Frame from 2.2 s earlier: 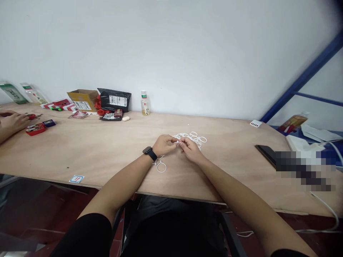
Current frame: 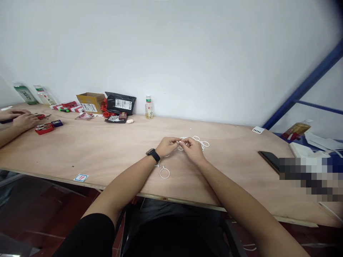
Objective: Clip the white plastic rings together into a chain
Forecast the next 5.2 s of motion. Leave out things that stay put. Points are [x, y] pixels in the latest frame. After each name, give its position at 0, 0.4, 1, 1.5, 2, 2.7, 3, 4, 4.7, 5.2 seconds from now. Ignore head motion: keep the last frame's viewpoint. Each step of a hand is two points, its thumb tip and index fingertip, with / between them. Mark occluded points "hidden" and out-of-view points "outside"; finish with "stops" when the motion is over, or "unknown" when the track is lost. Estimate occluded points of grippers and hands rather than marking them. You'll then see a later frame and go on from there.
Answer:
white plastic ring: [167, 155] [167, 155] [167, 155] [165, 154] [179, 144] [177, 144] [182, 143] hidden hidden hidden
white plastic ring: [156, 164] [156, 164] [156, 164] [156, 164] [156, 164] [156, 164] [156, 164] [176, 146] [179, 145] [186, 141]
left hand: [180, 144]/[183, 141] [178, 142]/[182, 140] [173, 139]/[177, 134] [171, 135]/[173, 134] [177, 140]/[179, 138] [172, 140]/[177, 140] [169, 134]/[171, 129] [173, 136]/[176, 137] [177, 144]/[179, 143] [172, 137]/[174, 130]
right hand: [181, 143]/[181, 143] [180, 143]/[181, 143] [182, 142]/[182, 142] [169, 157]/[166, 156] [181, 139]/[181, 142] [178, 143]/[178, 144] [181, 145]/[177, 142] [176, 148]/[174, 149] [179, 143]/[179, 146] [182, 142]/[183, 139]

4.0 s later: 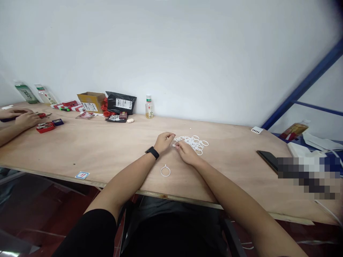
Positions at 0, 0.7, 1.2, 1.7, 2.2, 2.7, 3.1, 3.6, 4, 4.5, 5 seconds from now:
pile of white plastic rings: [192, 143] [192, 143] [192, 143] [192, 143] [192, 143] [192, 143] [186, 144] [183, 144] [180, 144] stops
white plastic ring: [176, 145] [179, 143] [186, 140] hidden hidden hidden hidden hidden hidden hidden hidden
white plastic ring: [166, 171] [166, 171] [166, 171] [172, 161] [178, 147] [178, 144] hidden hidden hidden hidden hidden
left hand: [174, 135]/[176, 136] [177, 143]/[179, 142] [173, 136]/[175, 129] [174, 135]/[176, 134] [178, 143]/[182, 142] [175, 142]/[179, 143] [179, 145]/[179, 138] unknown
right hand: [176, 146]/[174, 148] [179, 142]/[179, 145] [182, 141]/[183, 138] [172, 158]/[173, 160] [180, 144]/[180, 146] [177, 145]/[177, 145] [190, 138]/[190, 135] unknown

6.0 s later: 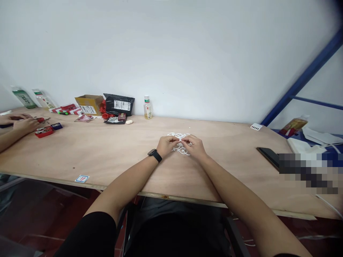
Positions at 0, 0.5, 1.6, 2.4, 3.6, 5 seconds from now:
white plastic ring: [180, 141] [180, 142] [170, 138] hidden hidden hidden
white plastic ring: hidden hidden [184, 150] [182, 149] [181, 145] [150, 151]
left hand: [180, 141]/[179, 141] [179, 141]/[179, 142] [174, 138]/[174, 138] [162, 139]/[160, 140] [180, 142]/[181, 144] [158, 145]/[156, 145]
right hand: [182, 141]/[181, 141] [182, 141]/[180, 142] [183, 139]/[181, 138] [180, 151]/[179, 150] [180, 142]/[181, 142] [186, 152]/[184, 152]

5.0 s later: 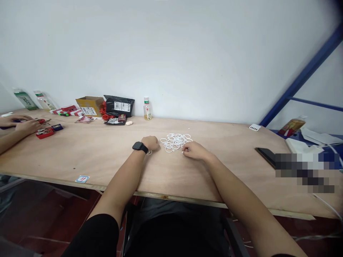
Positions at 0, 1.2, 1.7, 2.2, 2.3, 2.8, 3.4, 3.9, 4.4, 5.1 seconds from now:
white plastic ring: hidden hidden [191, 149] [189, 146] [189, 143] [185, 143] [189, 142] [191, 140] [181, 144] [182, 143]
left hand: [157, 145]/[155, 146] [180, 142]/[179, 143] [159, 139]/[158, 140] [164, 138]/[164, 139] [169, 140]/[169, 141] [181, 147]/[180, 147] [178, 141]/[177, 143] [176, 140]/[175, 140] [179, 142]/[179, 142] [181, 140]/[181, 138]
right hand: [185, 152]/[183, 153] [179, 141]/[181, 141] [188, 144]/[189, 144] [188, 143]/[187, 143] [188, 140]/[188, 140] [185, 137]/[185, 138] [188, 136]/[189, 133] [192, 135]/[194, 132] [180, 140]/[182, 137] [181, 138]/[183, 135]

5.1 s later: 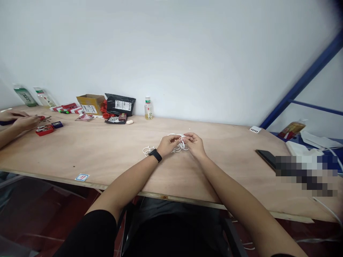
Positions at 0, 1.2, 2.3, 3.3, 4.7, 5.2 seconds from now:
white plastic ring: [183, 143] [154, 151] hidden hidden hidden hidden
left hand: [182, 140]/[182, 138] [165, 139]/[165, 140] [172, 153]/[172, 152] [179, 144]/[177, 146] [172, 146]/[174, 147] [177, 145]/[176, 147]
right hand: [182, 138]/[184, 135] [176, 149]/[174, 144] [176, 152]/[174, 152] [179, 144]/[179, 144] [180, 148]/[179, 149] [179, 145]/[178, 146]

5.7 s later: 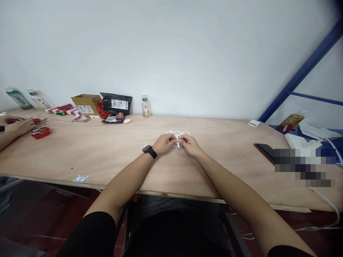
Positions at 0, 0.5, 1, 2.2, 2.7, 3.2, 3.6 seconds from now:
white plastic ring: [178, 143] [157, 150] [160, 152] hidden hidden hidden hidden
white plastic ring: hidden hidden [178, 143] [178, 144] [172, 145] [167, 153] [167, 154]
white plastic ring: hidden hidden hidden hidden hidden [184, 145] [180, 137]
left hand: [178, 140]/[176, 142] [167, 140]/[167, 141] [169, 138]/[166, 143] [179, 142]/[176, 143] [173, 142]/[173, 141] [173, 146]/[170, 147] [174, 139]/[176, 134]
right hand: [178, 140]/[178, 141] [179, 144]/[176, 141] [180, 143]/[178, 145] [179, 141]/[177, 142] [182, 138]/[181, 136] [184, 144]/[184, 144] [181, 139]/[180, 138]

